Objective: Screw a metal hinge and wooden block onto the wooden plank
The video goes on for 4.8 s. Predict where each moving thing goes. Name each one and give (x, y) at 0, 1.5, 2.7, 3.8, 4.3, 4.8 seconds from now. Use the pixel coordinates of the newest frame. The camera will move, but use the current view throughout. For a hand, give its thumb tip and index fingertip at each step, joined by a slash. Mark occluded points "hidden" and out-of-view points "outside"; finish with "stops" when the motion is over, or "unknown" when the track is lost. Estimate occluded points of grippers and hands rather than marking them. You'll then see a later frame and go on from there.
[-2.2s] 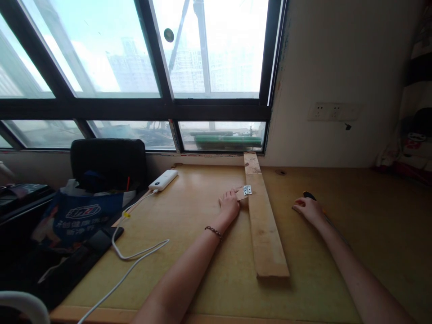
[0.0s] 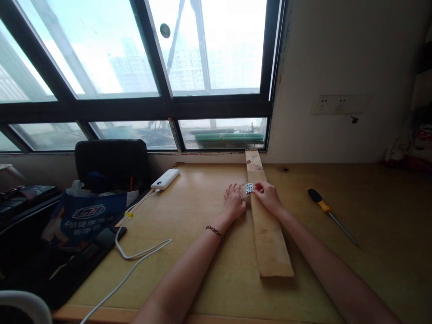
yellow and black screwdriver: (326, 209) (201, 163) (227, 173) (237, 166) stops
left hand: (242, 202)/(242, 186) (205, 158)/(202, 160) (232, 164)/(228, 167) (247, 168)/(236, 165) (250, 173)/(241, 159) (253, 167)/(242, 168)
right hand: (254, 190)/(255, 187) (244, 194)/(243, 170) (244, 198)/(246, 180) stops

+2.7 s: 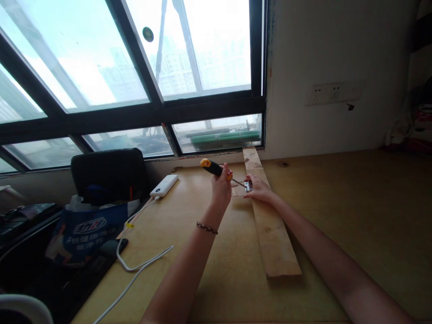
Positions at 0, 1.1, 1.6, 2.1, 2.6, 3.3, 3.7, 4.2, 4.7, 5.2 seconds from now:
yellow and black screwdriver: (224, 175) (233, 165) (238, 166) (236, 166) (237, 165) (237, 164) (237, 163) (233, 167) stops
left hand: (228, 164)/(224, 168) (243, 168)/(233, 165) (247, 172)/(237, 158) (249, 165)/(239, 167) (247, 167)/(236, 162) (248, 168)/(239, 168) (246, 170)/(236, 164) (242, 171)/(239, 167) (239, 173)/(240, 164) (235, 171)/(238, 165)

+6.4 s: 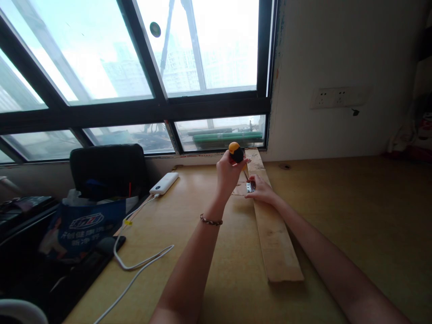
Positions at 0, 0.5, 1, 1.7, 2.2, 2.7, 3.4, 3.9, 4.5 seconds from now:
yellow and black screwdriver: (241, 161) (239, 165) (238, 167) (230, 164) (225, 163) (237, 167) (240, 169) (249, 167) (246, 169)
left hand: (249, 160)/(241, 156) (244, 162)/(238, 161) (244, 164)/(239, 161) (239, 163)/(232, 163) (236, 160)/(227, 160) (248, 166)/(239, 167) (249, 172)/(239, 170) (255, 173)/(249, 164) (261, 171)/(252, 169)
right hand: (245, 197)/(249, 181) (246, 197)/(249, 181) (246, 198)/(249, 181) (246, 198)/(247, 183) (254, 193)/(258, 175) stops

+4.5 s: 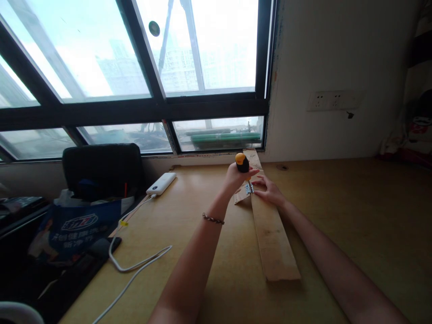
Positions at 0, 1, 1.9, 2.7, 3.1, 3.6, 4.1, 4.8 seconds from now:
yellow and black screwdriver: (244, 169) (242, 171) (238, 191) (239, 171) stops
left hand: (259, 171)/(251, 170) (242, 178)/(248, 171) (244, 201)/(250, 197) (245, 176)/(245, 168) (246, 175)/(245, 168) (247, 177)/(247, 169) stops

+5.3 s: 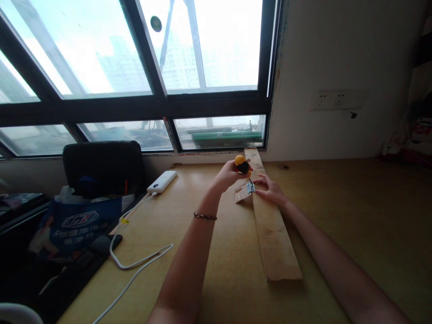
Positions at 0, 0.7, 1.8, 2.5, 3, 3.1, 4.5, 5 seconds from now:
left hand: (252, 177)/(252, 169) (253, 176)/(252, 169) (253, 174)/(252, 168) (260, 176)/(252, 174) (250, 170)/(241, 154) (249, 169)/(239, 154) (250, 168)/(246, 158) (244, 170)/(250, 163)

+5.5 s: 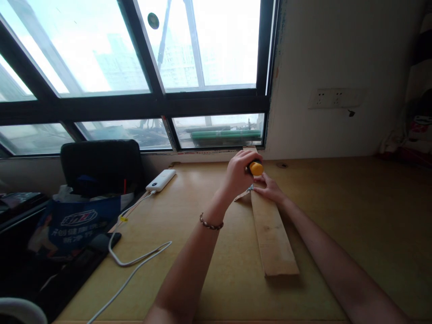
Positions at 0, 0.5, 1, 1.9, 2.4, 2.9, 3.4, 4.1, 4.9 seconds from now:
yellow and black screwdriver: (254, 170) (272, 205) (285, 211) (312, 209) (312, 210) (312, 210) (318, 215) stops
small wooden block with metal hinge: (242, 194) (242, 194) (242, 194) (241, 191) (242, 191) (242, 190) (240, 187) (240, 182) (260, 183)
left hand: (257, 171)/(265, 167) (277, 218)/(289, 215) (278, 230)/(291, 214) (229, 199)/(232, 201) (240, 199)/(244, 204) (235, 195)/(239, 191) (235, 196)/(235, 191) (246, 200)/(246, 192) (260, 209)/(264, 204)
right hand: (254, 188)/(256, 175) (273, 207)/(261, 205) (285, 203)/(274, 206) (308, 208)/(315, 213) (306, 210)/(315, 212) (308, 210)/(319, 209) (299, 201)/(299, 192) (271, 193)/(264, 188) (279, 189)/(277, 181)

